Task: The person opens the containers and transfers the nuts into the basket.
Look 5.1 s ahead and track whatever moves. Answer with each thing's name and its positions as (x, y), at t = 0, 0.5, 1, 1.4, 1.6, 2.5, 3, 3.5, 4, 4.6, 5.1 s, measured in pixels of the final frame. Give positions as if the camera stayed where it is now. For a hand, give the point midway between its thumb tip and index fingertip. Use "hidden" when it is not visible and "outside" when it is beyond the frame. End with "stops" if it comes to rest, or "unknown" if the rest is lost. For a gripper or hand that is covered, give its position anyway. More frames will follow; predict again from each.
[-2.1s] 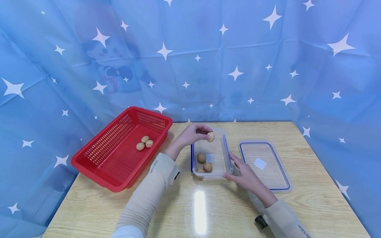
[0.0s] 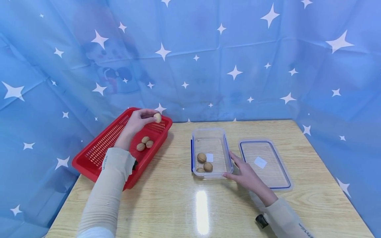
light brown walnut: (157, 118) (145, 123) (138, 131) (138, 134) (139, 136) (140, 141) stops
left hand: (161, 115) (148, 120) (142, 128) (143, 132) (143, 134) (145, 137) (142, 131) (144, 123) (150, 111) (160, 99) (174, 103)

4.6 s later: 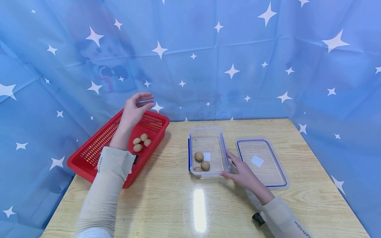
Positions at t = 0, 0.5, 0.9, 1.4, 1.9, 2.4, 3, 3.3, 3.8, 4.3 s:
light brown walnut: (199, 157) (199, 157) (199, 157) (199, 157) (199, 157) (208, 157) (217, 156) (218, 158) (219, 157) (219, 154)
left hand: (157, 98) (171, 102) (185, 112) (199, 128) (211, 143) (218, 148) (225, 157) (225, 158) (225, 158) (226, 155)

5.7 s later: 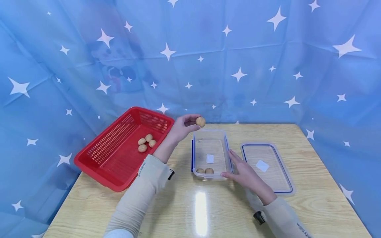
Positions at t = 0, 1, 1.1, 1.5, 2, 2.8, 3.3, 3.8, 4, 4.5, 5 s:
light brown walnut: (201, 122) (159, 108) (155, 108) (144, 112) (136, 123) (134, 132) (134, 141) (135, 144) stops
left hand: (205, 121) (162, 106) (158, 106) (147, 111) (140, 122) (138, 132) (142, 140) (141, 144) (140, 143) (137, 135) (140, 125)

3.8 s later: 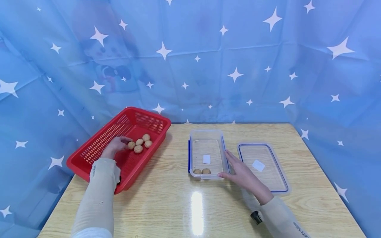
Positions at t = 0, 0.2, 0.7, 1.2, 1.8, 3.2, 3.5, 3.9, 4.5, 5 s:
light brown walnut: (197, 171) (197, 171) (197, 171) (197, 171) (197, 171) (197, 171) (197, 171) (197, 171) (210, 170) (220, 170)
left hand: (137, 145) (136, 144) (132, 135) (136, 126) (146, 113) (193, 123) (204, 133) (213, 146) (224, 167) (227, 171)

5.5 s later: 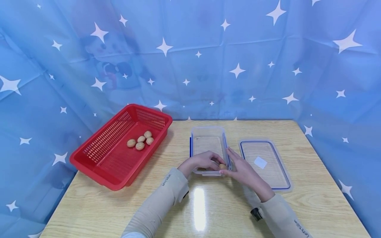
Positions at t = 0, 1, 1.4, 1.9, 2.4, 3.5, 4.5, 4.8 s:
light brown walnut: (223, 167) (218, 150) (213, 142) (203, 129) (186, 116) (136, 113) (125, 130) (125, 132)
left hand: (228, 167) (223, 150) (217, 142) (207, 129) (190, 116) (140, 113) (129, 128) (129, 131)

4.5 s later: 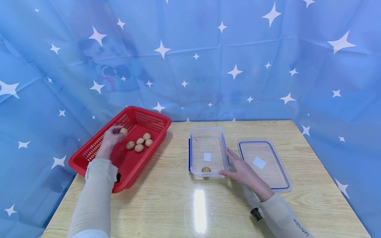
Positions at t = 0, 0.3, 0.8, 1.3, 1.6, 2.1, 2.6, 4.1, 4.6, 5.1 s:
light brown walnut: (123, 132) (124, 134) (124, 141) stops
left hand: (128, 130) (128, 133) (129, 140) (131, 141) (128, 136) (129, 128) (135, 118) (181, 114) (200, 133) (218, 158)

